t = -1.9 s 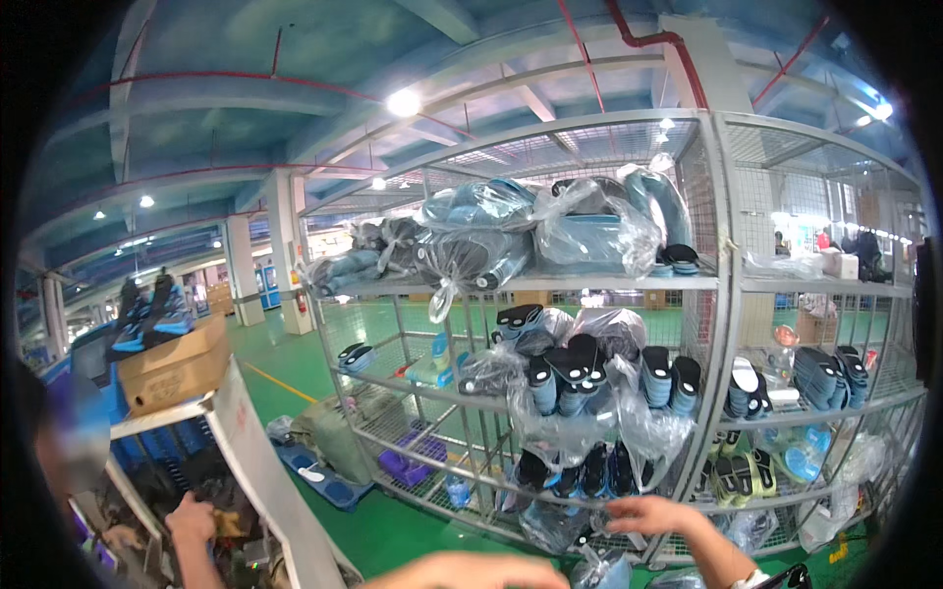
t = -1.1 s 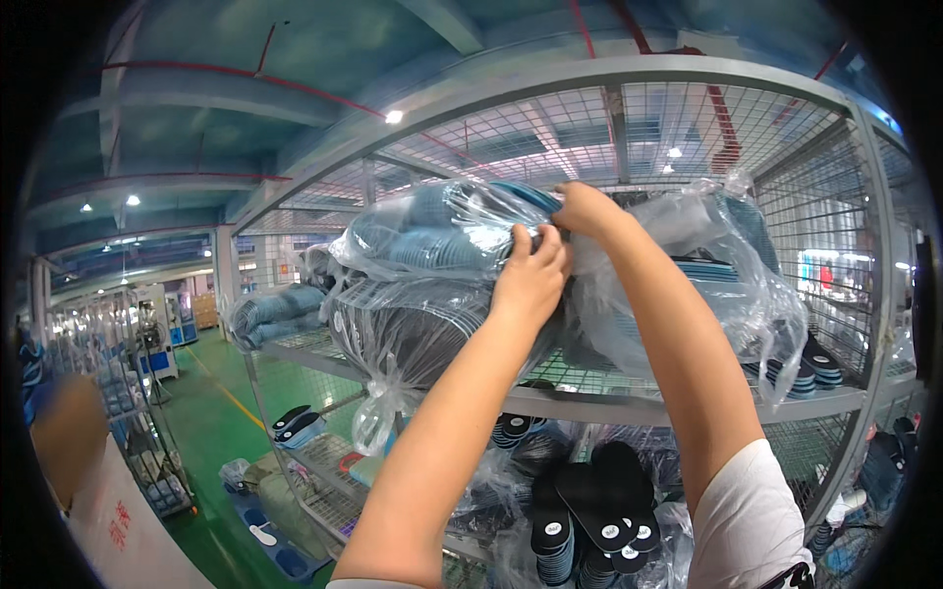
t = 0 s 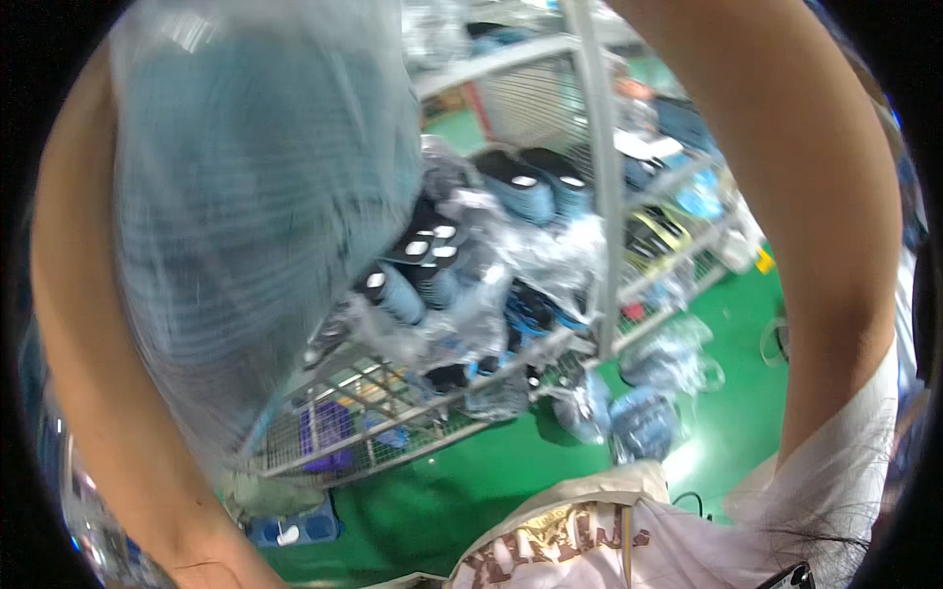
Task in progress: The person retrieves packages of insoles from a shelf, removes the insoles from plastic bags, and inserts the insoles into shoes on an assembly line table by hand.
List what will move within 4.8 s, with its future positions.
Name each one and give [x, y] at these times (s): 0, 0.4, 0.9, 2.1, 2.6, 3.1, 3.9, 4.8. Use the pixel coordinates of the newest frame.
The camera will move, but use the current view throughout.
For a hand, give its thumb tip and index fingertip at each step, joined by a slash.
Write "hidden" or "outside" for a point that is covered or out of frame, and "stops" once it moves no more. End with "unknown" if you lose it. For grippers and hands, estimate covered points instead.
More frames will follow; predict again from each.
clear plastic bag of insoles: [258, 221] [762, 366] [754, 423] [745, 451] [761, 426] [720, 433] [703, 459] [703, 452]
single black and blue insole: hidden [780, 251] [780, 393] hidden hidden hidden hidden hidden
right hand: outside [796, 305]/[778, 300] [770, 419]/[767, 424] unknown

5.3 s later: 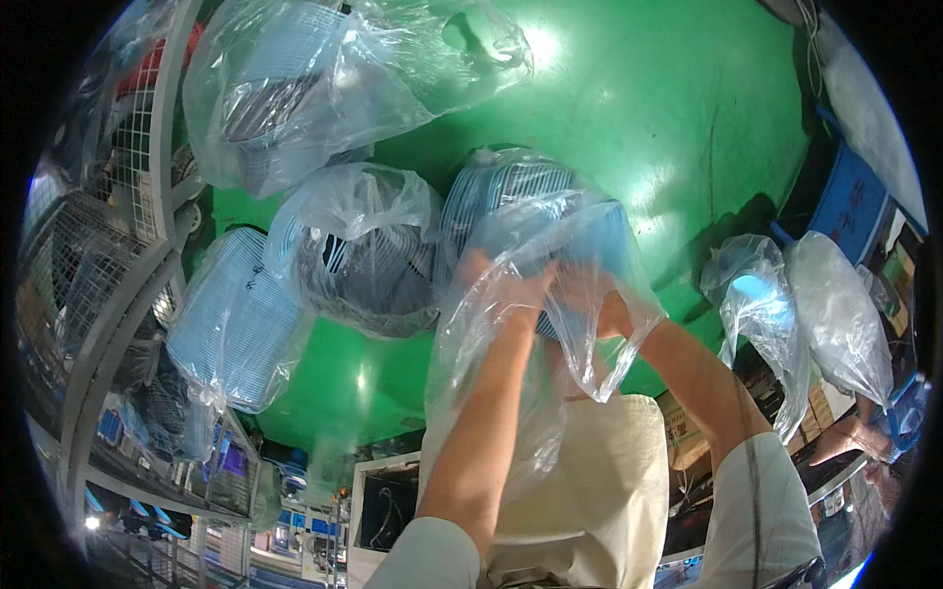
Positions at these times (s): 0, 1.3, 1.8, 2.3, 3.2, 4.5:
clear plastic bag of insoles: [533, 250] [536, 226] [605, 241] [577, 250] hidden hidden
stack of black and blue insoles: hidden [453, 335] [435, 288] [419, 298] [284, 549] [810, 528]
thick stack of black and blue insoles: hidden hidden hidden hidden [635, 535] outside
left hand: [563, 267]/[497, 240] [442, 394]/[391, 291] [419, 369]/[369, 238] [413, 360]/[364, 278] outside/[272, 535] [813, 540]/[804, 531]
right hand: [579, 316]/[557, 284] [565, 293]/[531, 249] [567, 307]/[522, 269] [565, 281]/[524, 273] [758, 578]/[704, 576] outside

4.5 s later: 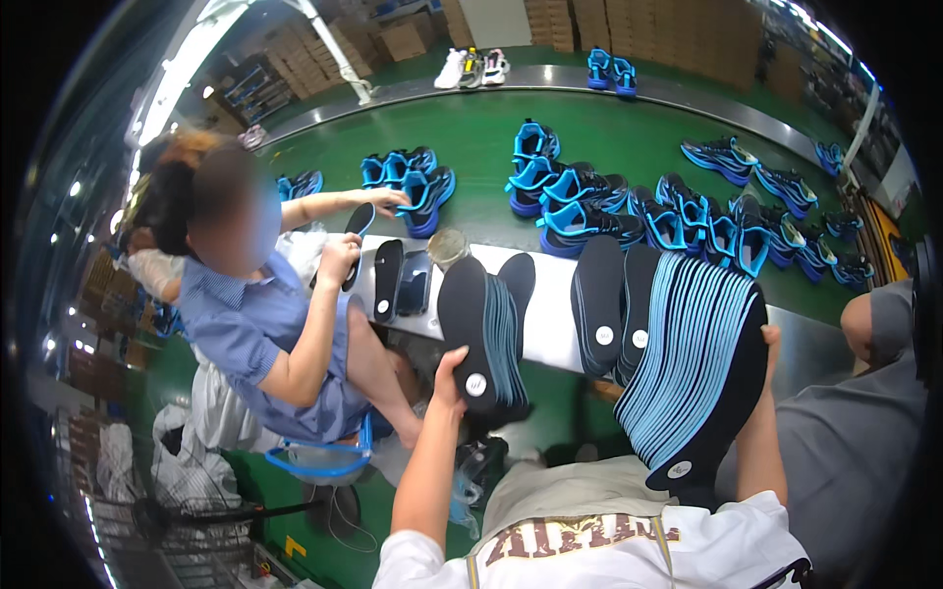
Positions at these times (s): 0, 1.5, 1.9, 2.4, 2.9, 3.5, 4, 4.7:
stack of black and blue insoles: [479, 336] [512, 294] [515, 285] [518, 290] [518, 290] [518, 290] [518, 290] [624, 308]
thick stack of black and blue insoles: [693, 368] [553, 301] [560, 299] [566, 299] [566, 299] [566, 299] [566, 299] [665, 311]
stack of black insoles: [598, 302] [598, 302] [598, 302] [598, 302] [633, 308] [685, 329] [710, 299] [710, 299]
stack of black insoles: [639, 294] [639, 294] [639, 294] [639, 294] [658, 325] [715, 346] [749, 316] [749, 316]
small pile of black insoles: hidden hidden [711, 330] [711, 330] [708, 334] [749, 353] [778, 285] [778, 285]
left hand: [462, 353]/[488, 351] [504, 315]/[509, 309] [502, 279]/[524, 290] [506, 286]/[505, 281] [611, 296]/[617, 315] [685, 314]/[651, 328] [488, 315]/[481, 325] [611, 304]/[605, 320]
right hand: [761, 329]/[721, 308] [575, 254]/[560, 269] [584, 281]/[593, 292] [620, 342]/[614, 317] [705, 337]/[735, 334] [744, 357]/[767, 352] [713, 301]/[709, 280] [673, 324]/[675, 301]

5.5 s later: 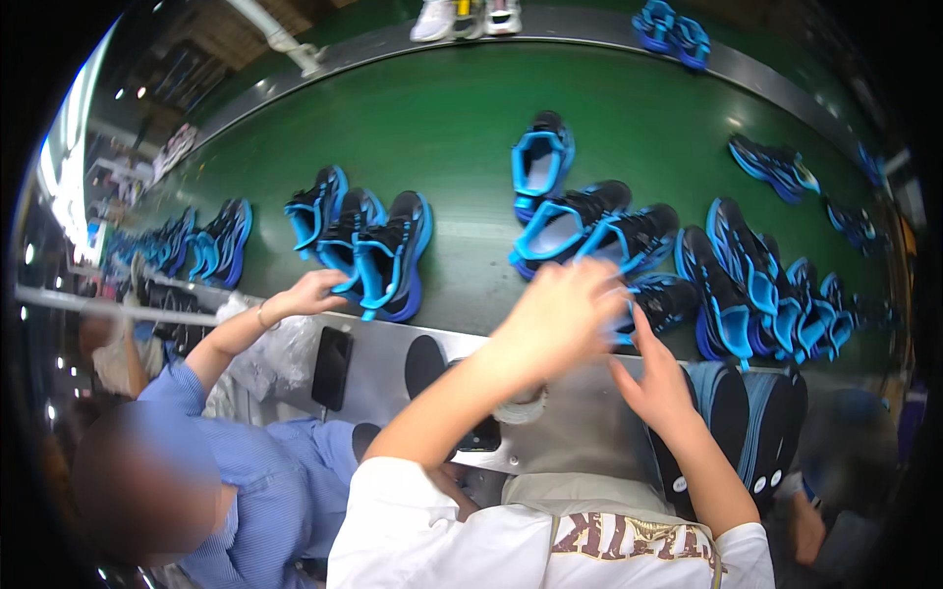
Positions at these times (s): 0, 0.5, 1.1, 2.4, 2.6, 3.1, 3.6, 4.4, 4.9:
black and blue sneaker: [542, 162] [522, 156] [551, 204] [635, 277] [640, 280] [638, 267] stops
black and blue sneaker: [567, 228] [585, 170] [596, 209] [678, 221] stops
black and blue sneaker: [626, 243] [587, 237] [648, 247] [726, 250] stops
black and blue sneaker: [656, 305] [644, 284] [685, 230] [754, 237] stops
left hand: [600, 354]/[620, 306] [564, 220]/[557, 194] [608, 272]/[590, 253] [630, 241]/[616, 248] [636, 243]/[627, 254] [639, 246]/[622, 261] [639, 252]/[626, 268] [638, 250]/[624, 263] [655, 258]/[652, 237]
right hand: [622, 365]/[647, 309] [596, 301]/[578, 273] [675, 316]/[683, 289] [728, 361]/[725, 362] [656, 303]/[654, 302] [663, 322]/[671, 309] [650, 299]/[651, 295] [650, 309]/[648, 301] [624, 285]/[608, 265]

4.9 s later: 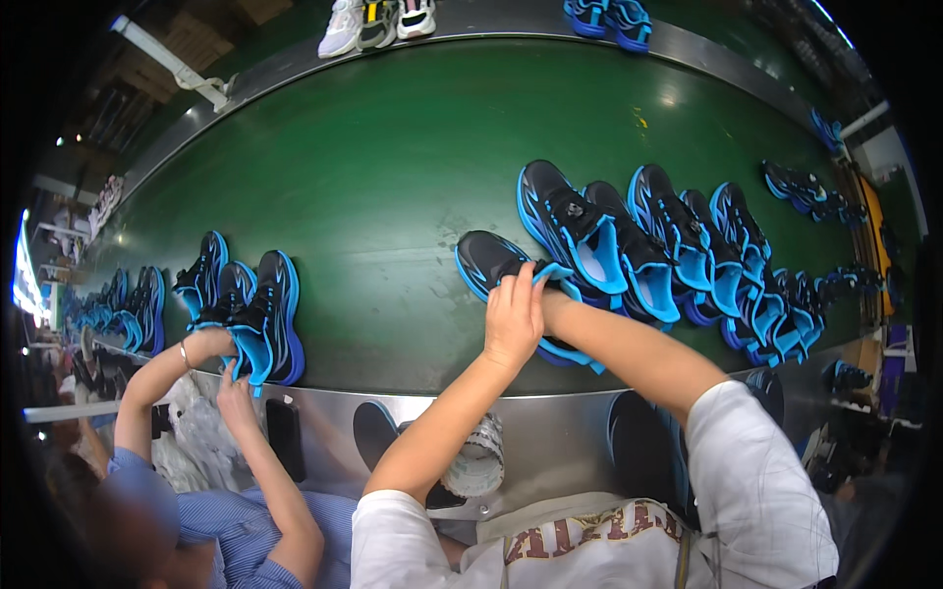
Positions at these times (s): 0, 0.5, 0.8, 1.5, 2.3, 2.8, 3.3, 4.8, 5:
black and blue sneaker: [519, 294] [516, 294] [516, 292] [508, 290] [447, 274] stops
black and blue sneaker: [569, 231] [569, 231] [569, 231] [569, 231] [565, 246] [570, 293] [569, 297] [585, 307] [561, 294]
left hand: [536, 284]/[529, 262] [509, 274]/[497, 253] [520, 275]/[509, 254] [506, 280]/[497, 277] [572, 210]/[554, 202] [576, 261]/[560, 268] [571, 274]/[555, 277] [570, 304]/[566, 301] [541, 286]/[542, 275]
right hand: [515, 312]/[497, 292] [534, 335]/[539, 322] [560, 365]/[578, 350] [544, 373]/[532, 323] [729, 441]/[752, 401] [604, 337]/[606, 329] [608, 357]/[612, 347] [627, 387]/[628, 371] [588, 381]/[582, 346]

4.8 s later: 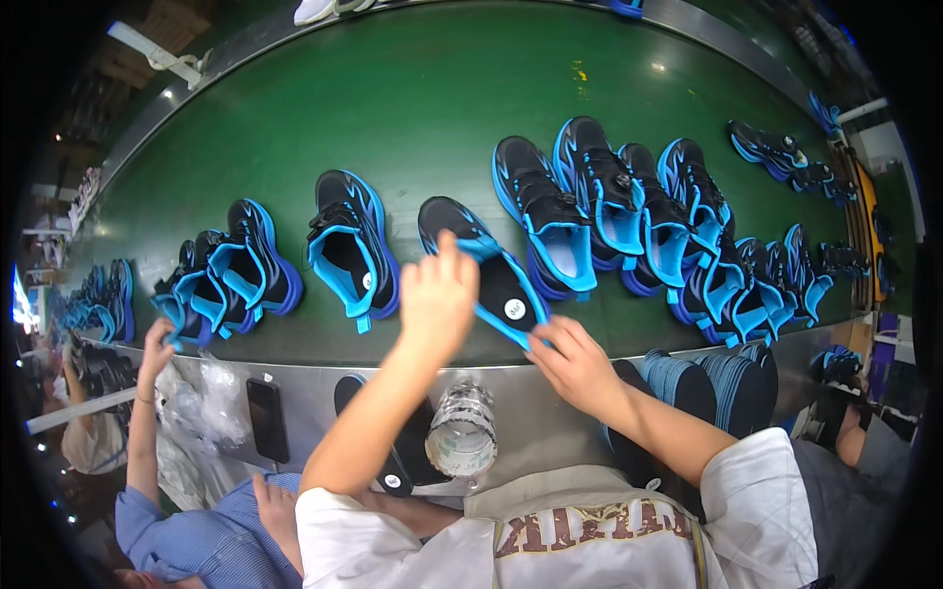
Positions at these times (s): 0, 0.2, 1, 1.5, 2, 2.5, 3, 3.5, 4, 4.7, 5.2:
black and blue sneaker: [483, 272] [460, 259] [451, 254] [451, 254] [451, 254] [451, 254] [451, 254] [451, 254] [467, 260] [442, 262] [506, 271]
black and blue sneaker: [542, 216] [542, 216] [542, 216] [545, 221] [553, 263] [553, 262] [545, 261] [545, 263] [542, 255] [548, 265] [548, 265]
black and blue sneaker: hidden hidden [726, 277] [726, 277] [726, 277] [726, 277] [726, 277] [726, 277] [726, 277] [747, 294] [760, 260]
left hand: [465, 270]/[459, 266] [438, 252]/[436, 240] [379, 223]/[377, 218] [557, 233]/[531, 185] [558, 230]/[534, 258] [549, 234]/[527, 252] [549, 239]/[531, 245] [553, 258]/[543, 242] [476, 282]/[473, 276] [434, 300]/[435, 293] [554, 432]/[559, 411]
right hand: [537, 360]/[537, 343] [496, 351]/[487, 314] [636, 380]/[642, 346] [719, 457]/[735, 438] [627, 316]/[628, 319] [585, 312]/[595, 294] [569, 282]/[572, 278] [574, 294]/[568, 286] [581, 330]/[577, 300] [754, 316]/[762, 321] [782, 263]/[790, 247]

